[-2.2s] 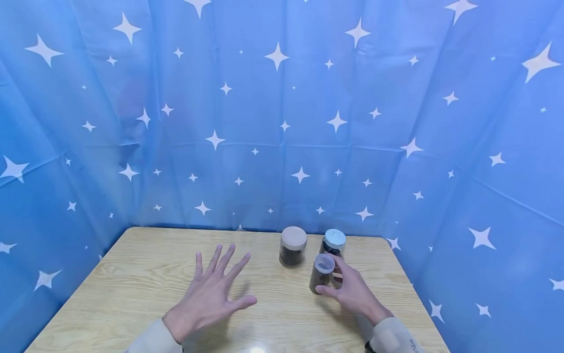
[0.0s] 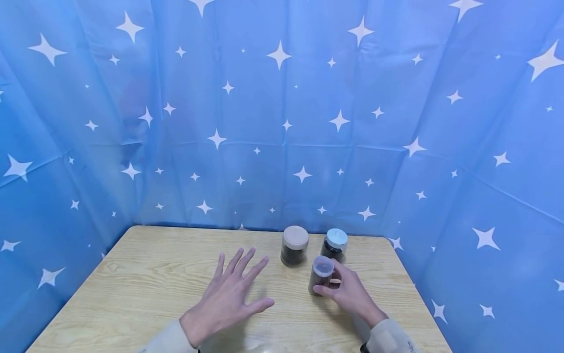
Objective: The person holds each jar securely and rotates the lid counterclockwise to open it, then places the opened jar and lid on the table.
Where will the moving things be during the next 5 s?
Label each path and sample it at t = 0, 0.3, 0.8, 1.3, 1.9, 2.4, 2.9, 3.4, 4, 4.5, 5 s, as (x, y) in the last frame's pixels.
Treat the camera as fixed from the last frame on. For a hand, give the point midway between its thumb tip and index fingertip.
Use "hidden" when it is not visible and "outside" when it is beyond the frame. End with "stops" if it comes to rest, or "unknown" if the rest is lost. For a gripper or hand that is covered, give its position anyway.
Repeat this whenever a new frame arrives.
small clear jar with brown contents: (320, 279) (319, 280) (315, 283) (311, 286) (303, 290) (298, 294) (297, 296) stops
translucent grey jar lid: (323, 266) (322, 267) (317, 269) (314, 272) (304, 278) (299, 282) (297, 284) (297, 284) (296, 283) stops
left hand: (277, 279) (282, 280) (287, 280) (293, 280) (304, 280) (311, 283) (314, 285) (314, 289) (311, 286) stops
right hand: (323, 276) (321, 277) (316, 279) (312, 283) (303, 291) (298, 293) (299, 293) (297, 294) (294, 294) stops

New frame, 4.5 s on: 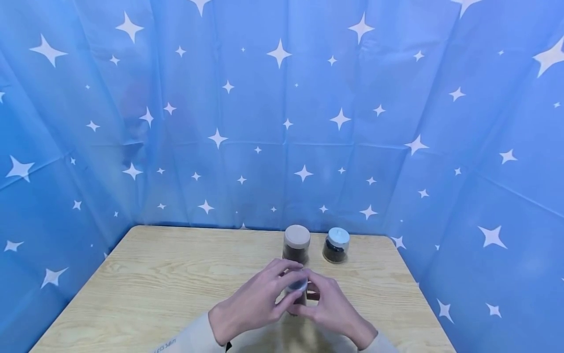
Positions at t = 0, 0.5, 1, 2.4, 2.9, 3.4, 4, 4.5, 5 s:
small clear jar with brown contents: (297, 298) (296, 297) (292, 295) (291, 289) stops
translucent grey jar lid: (296, 281) (294, 280) (292, 279) (290, 274) (289, 273) stops
left hand: (312, 286) (310, 285) (307, 284) (305, 279) (304, 276) stops
right hand: (294, 294) (293, 292) (290, 290) (288, 285) stops

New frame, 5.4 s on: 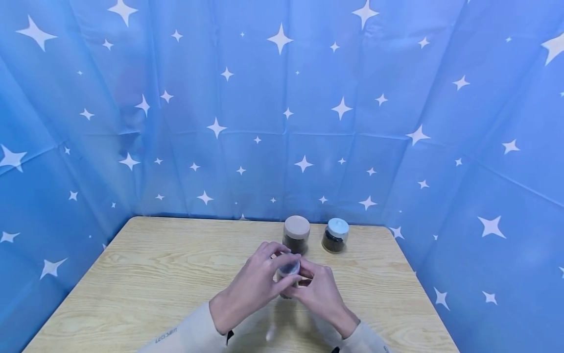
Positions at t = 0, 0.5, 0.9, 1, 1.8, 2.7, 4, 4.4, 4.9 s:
left hand: (307, 269) (303, 273) (304, 282) (305, 282) (305, 280) (307, 274) (308, 275) (306, 283) (304, 284)

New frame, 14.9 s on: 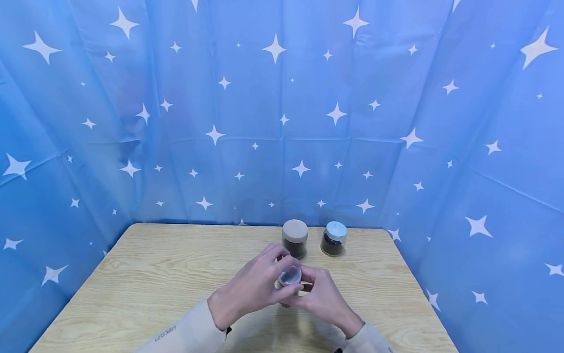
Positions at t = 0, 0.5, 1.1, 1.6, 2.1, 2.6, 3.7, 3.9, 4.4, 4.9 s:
left hand: (306, 278) (307, 279) (305, 285) (303, 291) (303, 288) (303, 283) (301, 279) (301, 280) (302, 280) (302, 293)

